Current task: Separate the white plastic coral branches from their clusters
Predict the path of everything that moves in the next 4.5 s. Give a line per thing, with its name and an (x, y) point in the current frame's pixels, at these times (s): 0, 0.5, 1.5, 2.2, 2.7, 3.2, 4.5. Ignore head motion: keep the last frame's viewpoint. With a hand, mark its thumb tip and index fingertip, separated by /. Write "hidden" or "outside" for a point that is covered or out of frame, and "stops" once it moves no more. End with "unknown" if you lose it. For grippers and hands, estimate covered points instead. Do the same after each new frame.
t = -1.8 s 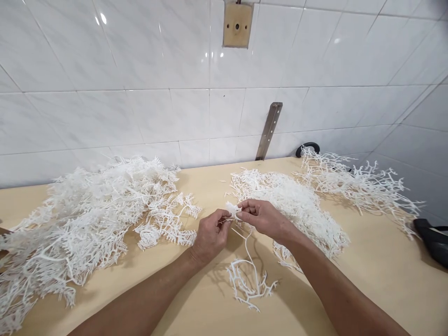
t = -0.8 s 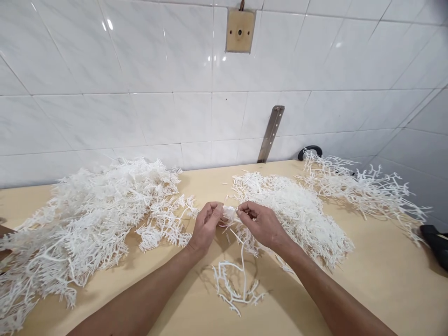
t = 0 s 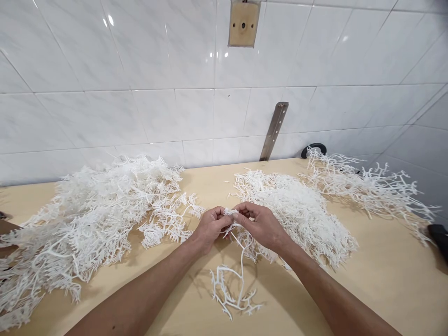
white plastic coral branch cluster: (242, 258) (239, 259) (229, 258) (222, 260) (224, 263) (224, 261) (220, 261)
left hand: (240, 216)/(230, 219) (238, 220)/(231, 218) (231, 220)/(229, 217) (234, 209)/(228, 216) (237, 215)/(232, 218) (231, 218)/(237, 214) (238, 222)/(238, 221)
right hand: (235, 214)/(233, 213) (238, 208)/(239, 214) (238, 208)/(236, 212) (244, 216)/(236, 210) (239, 218)/(241, 224) (240, 213)/(241, 223) (239, 212)/(237, 215)

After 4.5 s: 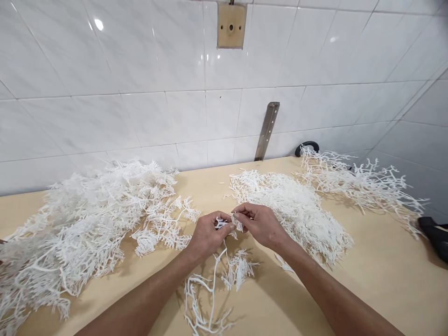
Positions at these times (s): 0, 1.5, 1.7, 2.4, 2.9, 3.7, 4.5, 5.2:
white plastic coral branch cluster: (216, 267) (211, 275) (210, 272) (215, 278) (214, 276) (215, 281) stops
left hand: (233, 225)/(233, 224) (234, 224)/(231, 232) (230, 224)/(227, 231) (231, 226)/(231, 233) (232, 227)/(233, 233) (235, 230)/(236, 237) stops
right hand: (234, 214)/(232, 218) (238, 216)/(237, 223) (237, 214)/(235, 221) (250, 203)/(247, 198) (238, 222)/(236, 228) (243, 227)/(239, 230) (240, 228)/(236, 232) (244, 225)/(242, 230)

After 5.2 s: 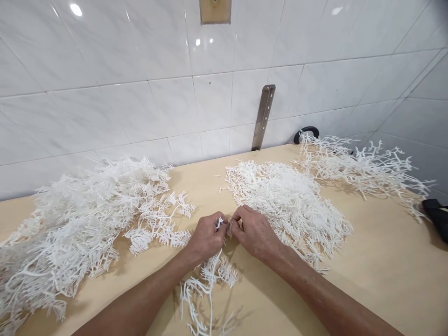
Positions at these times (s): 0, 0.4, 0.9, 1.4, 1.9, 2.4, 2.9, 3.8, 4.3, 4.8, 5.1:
white plastic coral branch cluster: (211, 274) (212, 276) (211, 277) (213, 277) (217, 276) (218, 275) (218, 274) (219, 274) (218, 273) stops
left hand: (227, 225)/(229, 231) (226, 224)/(229, 230) (224, 225)/(227, 232) (227, 224)/(227, 231) (226, 223)/(230, 225) (224, 222)/(226, 229) (224, 216)/(225, 220) (225, 219)/(227, 221) (226, 214)/(222, 221) (224, 216)/(222, 222) (224, 218)/(224, 221)
right hand: (238, 219)/(237, 224) (234, 218)/(232, 223) (234, 220)/(232, 225) (249, 203)/(247, 207) (235, 216)/(233, 221) (234, 224)/(232, 230) (257, 200)/(256, 202) (234, 218)/(233, 225) stops

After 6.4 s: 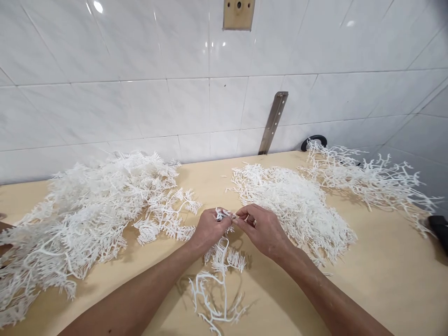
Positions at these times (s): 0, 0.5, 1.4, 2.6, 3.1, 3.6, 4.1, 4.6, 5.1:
left hand: (233, 217)/(231, 224) (236, 219)/(230, 228) (232, 216)/(233, 222) (228, 225)/(229, 230) (232, 219)/(228, 227) (232, 222)/(231, 230) (237, 219)/(233, 220) (237, 224)/(234, 232) (239, 218)/(235, 212)
right hand: (238, 218)/(238, 219) (244, 219)/(242, 225) (245, 208)/(243, 209) (242, 224)/(241, 230) (253, 208)/(253, 212) (239, 223)/(239, 228) (240, 215)/(240, 224) (239, 221)/(239, 229) (265, 203)/(264, 199)

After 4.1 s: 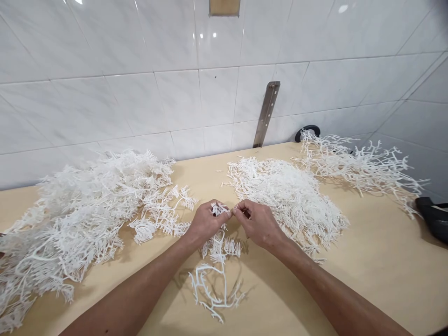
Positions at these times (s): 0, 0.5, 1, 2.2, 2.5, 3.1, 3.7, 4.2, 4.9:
left hand: (232, 213)/(229, 213) (232, 217)/(230, 225) (234, 211)/(230, 206) (237, 213)/(230, 216) (237, 211)/(228, 213) (241, 217)/(228, 217) (240, 216)/(229, 218) (239, 215)/(227, 217) (234, 213)/(226, 216)
right hand: (235, 209)/(236, 217) (235, 215)/(235, 222) (260, 195)/(259, 191) (241, 208)/(237, 202) (237, 205)/(232, 202) (236, 211)/(233, 210) (239, 215)/(235, 214) (238, 214)/(240, 219) (230, 214)/(230, 216)

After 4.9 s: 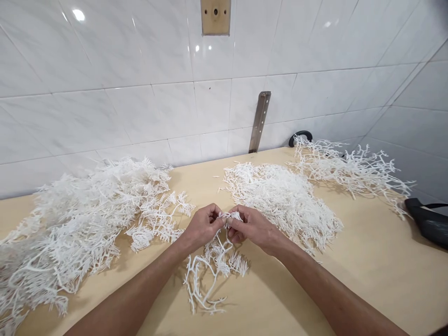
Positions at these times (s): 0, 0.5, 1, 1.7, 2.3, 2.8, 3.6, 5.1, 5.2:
left hand: (230, 219)/(222, 222) (229, 218)/(226, 220) (228, 219)/(226, 221) (223, 216)/(223, 220) (221, 210)/(218, 216) (218, 208)/(216, 214) (218, 207)/(215, 215) (222, 218)/(222, 222) (222, 218)/(222, 222)
right hand: (225, 219)/(226, 221) (231, 224)/(229, 221) (230, 227)/(230, 225) (227, 227)/(229, 223) (229, 225)/(230, 220) (231, 224)/(231, 223) (227, 225)/(225, 231) (231, 213)/(226, 216) (230, 214)/(226, 217)

